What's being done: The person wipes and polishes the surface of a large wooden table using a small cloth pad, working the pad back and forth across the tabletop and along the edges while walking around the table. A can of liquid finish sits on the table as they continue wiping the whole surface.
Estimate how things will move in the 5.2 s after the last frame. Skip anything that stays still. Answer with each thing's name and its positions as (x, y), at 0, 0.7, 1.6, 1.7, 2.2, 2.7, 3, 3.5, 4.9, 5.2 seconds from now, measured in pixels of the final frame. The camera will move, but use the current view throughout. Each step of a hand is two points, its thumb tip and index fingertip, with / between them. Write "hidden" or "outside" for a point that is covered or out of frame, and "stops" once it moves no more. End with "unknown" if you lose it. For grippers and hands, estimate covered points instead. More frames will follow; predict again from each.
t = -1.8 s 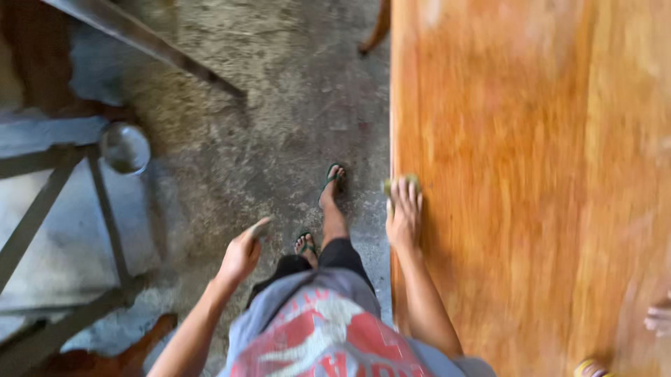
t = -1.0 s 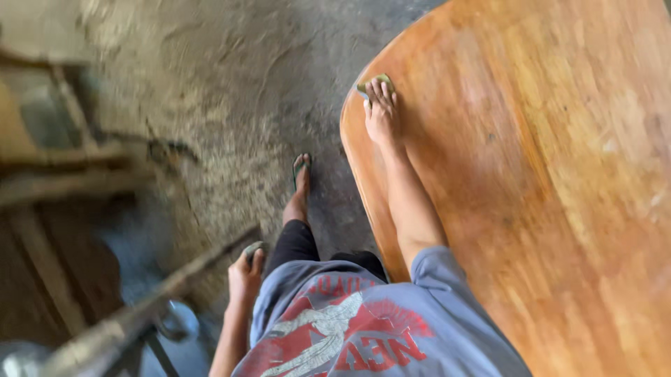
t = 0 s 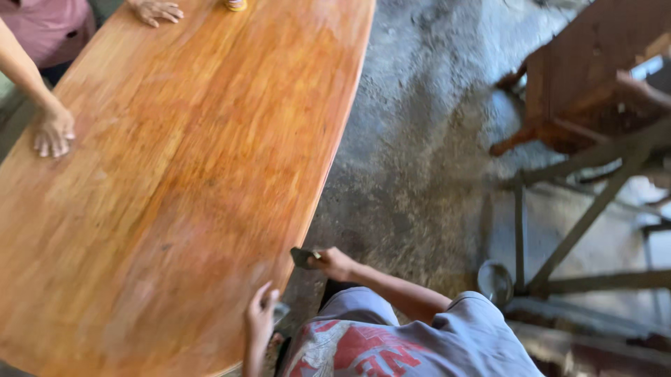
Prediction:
yellow-green folded pad: (304, 258) (331, 333) outside outside outside outside (266, 373) (261, 329) (271, 323) (278, 300)
grey-blue crumpled pad: (278, 312) (301, 353) outside outside outside outside outside outside (205, 259) (206, 260)
left hand: (274, 292)/(271, 284) (309, 338)/(312, 335) outside outside outside outside outside/(114, 364) (60, 369)/(64, 350) (220, 269)/(221, 248) (221, 275)/(227, 260)
right hand: (308, 261)/(311, 262) (333, 342)/(330, 345) outside outside outside outside outside (251, 336)/(265, 320) (255, 327)/(269, 315) (264, 305)/(279, 293)

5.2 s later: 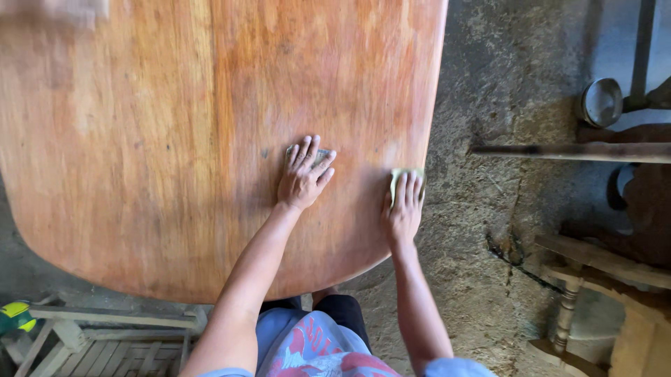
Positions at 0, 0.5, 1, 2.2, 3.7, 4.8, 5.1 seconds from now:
yellow-green folded pad: (407, 182) (405, 193) (409, 150) outside outside outside outside
grey-blue crumpled pad: (309, 157) (310, 155) (324, 56) (322, 84) (310, 11) (303, 14) (301, 17)
left hand: (333, 170)/(335, 150) (332, 168)/(332, 152) (359, 44)/(348, 23) (359, 78)/(349, 61) outside outside (328, 3)/outside
right hand: (391, 192)/(405, 174) (389, 206)/(400, 187) (405, 167)/(404, 137) outside outside outside outside

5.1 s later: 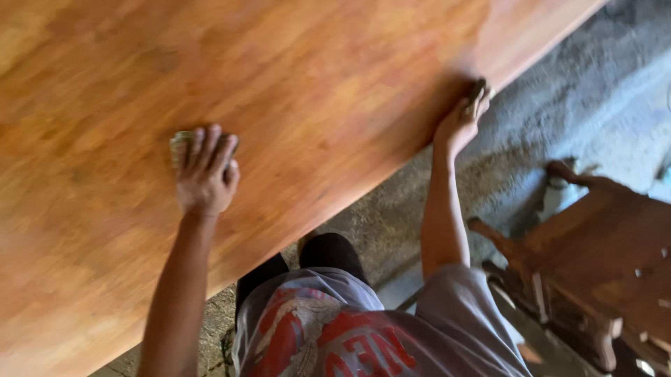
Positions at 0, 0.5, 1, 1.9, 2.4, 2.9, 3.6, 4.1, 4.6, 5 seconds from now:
yellow-green folded pad: (479, 94) (467, 101) (428, 103) (450, 71) (431, 98) (411, 107) (292, 211) (205, 279) (114, 341) outside
grey-blue crumpled pad: (194, 149) (194, 143) (189, 138) (277, 190) (280, 185) (275, 198) (328, 327) (264, 350) (236, 374) outside
left hand: (231, 160)/(231, 138) (229, 154)/(229, 129) (229, 133)/(225, 113) (277, 173)/(255, 168) (293, 178)/(280, 174) (282, 183)/(268, 179) (323, 321)/(315, 328) (249, 348)/(245, 345) (215, 372)/(216, 367) outside
right hand: (460, 97)/(480, 83) (455, 99)/(476, 81) (417, 113)/(429, 92) (433, 80)/(445, 48) (414, 104)/(429, 74) (395, 120)/(398, 89) (304, 215)/(281, 225) (216, 281)/(190, 294) (129, 341)/(96, 356) outside

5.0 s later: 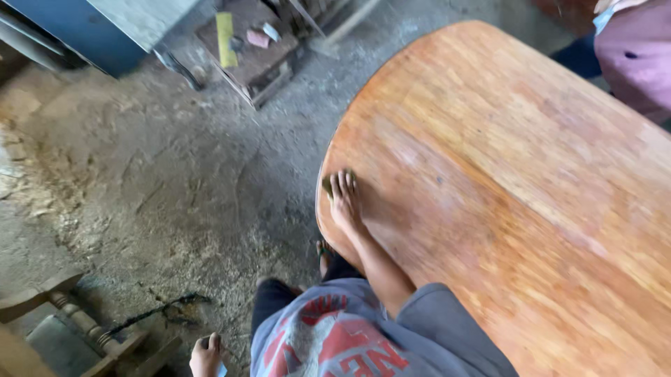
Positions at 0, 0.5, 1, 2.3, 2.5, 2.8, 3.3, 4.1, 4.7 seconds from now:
yellow-green folded pad: (338, 184) (336, 161) (367, 96) (277, 303) (307, 258) (337, 244) (334, 267) (327, 255) (353, 280)
grey-blue crumpled pad: (213, 354) (163, 254) (176, 145) (280, 37) (323, 98) (380, 177) (388, 204) stops
left hand: (222, 319)/(216, 326) (193, 246)/(170, 259) (202, 136)/(190, 139) (286, 60)/(292, 43) (323, 99)/(335, 105) (378, 183)/(389, 198) (377, 215)/(392, 221) stops
right hand: (325, 190)/(331, 170) (326, 161)/(334, 147) (358, 90)/(372, 75) (284, 295)/(292, 298) (302, 248)/(310, 253) (333, 242)/(346, 250) (326, 253)/(337, 267) (325, 250)/(337, 263) (348, 274)/(358, 290)

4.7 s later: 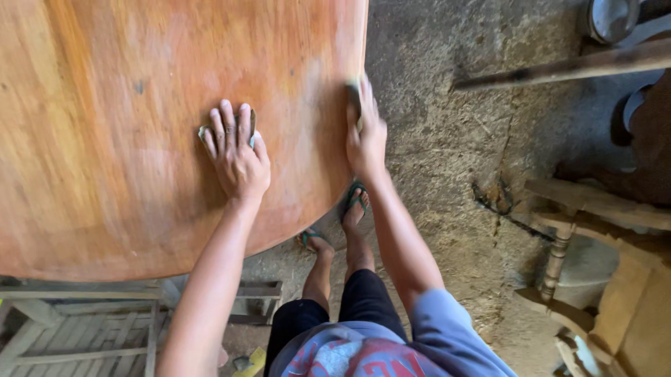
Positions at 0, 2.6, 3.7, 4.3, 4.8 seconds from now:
yellow-green folded pad: (356, 96) outside outside outside outside
grey-blue crumpled pad: (228, 130) outside outside outside outside
left hand: (256, 134)/(244, 106) outside outside outside outside
right hand: (353, 108)/(363, 80) outside outside outside outside

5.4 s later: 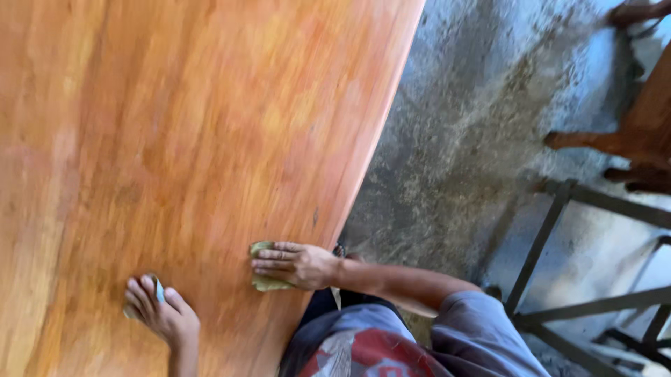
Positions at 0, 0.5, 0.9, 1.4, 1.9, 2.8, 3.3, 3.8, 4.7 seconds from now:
yellow-green folded pad: (269, 265) (284, 170) outside outside outside (112, 211) (71, 275) outside outside
grey-blue crumpled pad: (145, 296) (215, 175) outside outside outside (144, 316) (157, 300) (147, 319) (104, 92)
left hand: (181, 286)/(158, 273) (251, 171)/(223, 153) outside outside outside (146, 295)/(123, 299) (164, 279)/(152, 278) (155, 297)/(133, 298) (116, 67)/(108, 61)
right hand: (280, 252)/(255, 239) (296, 172)/(273, 149) outside outside outside (126, 216)/(86, 211) (90, 288)/(65, 296) (125, 29)/(92, 7) outside

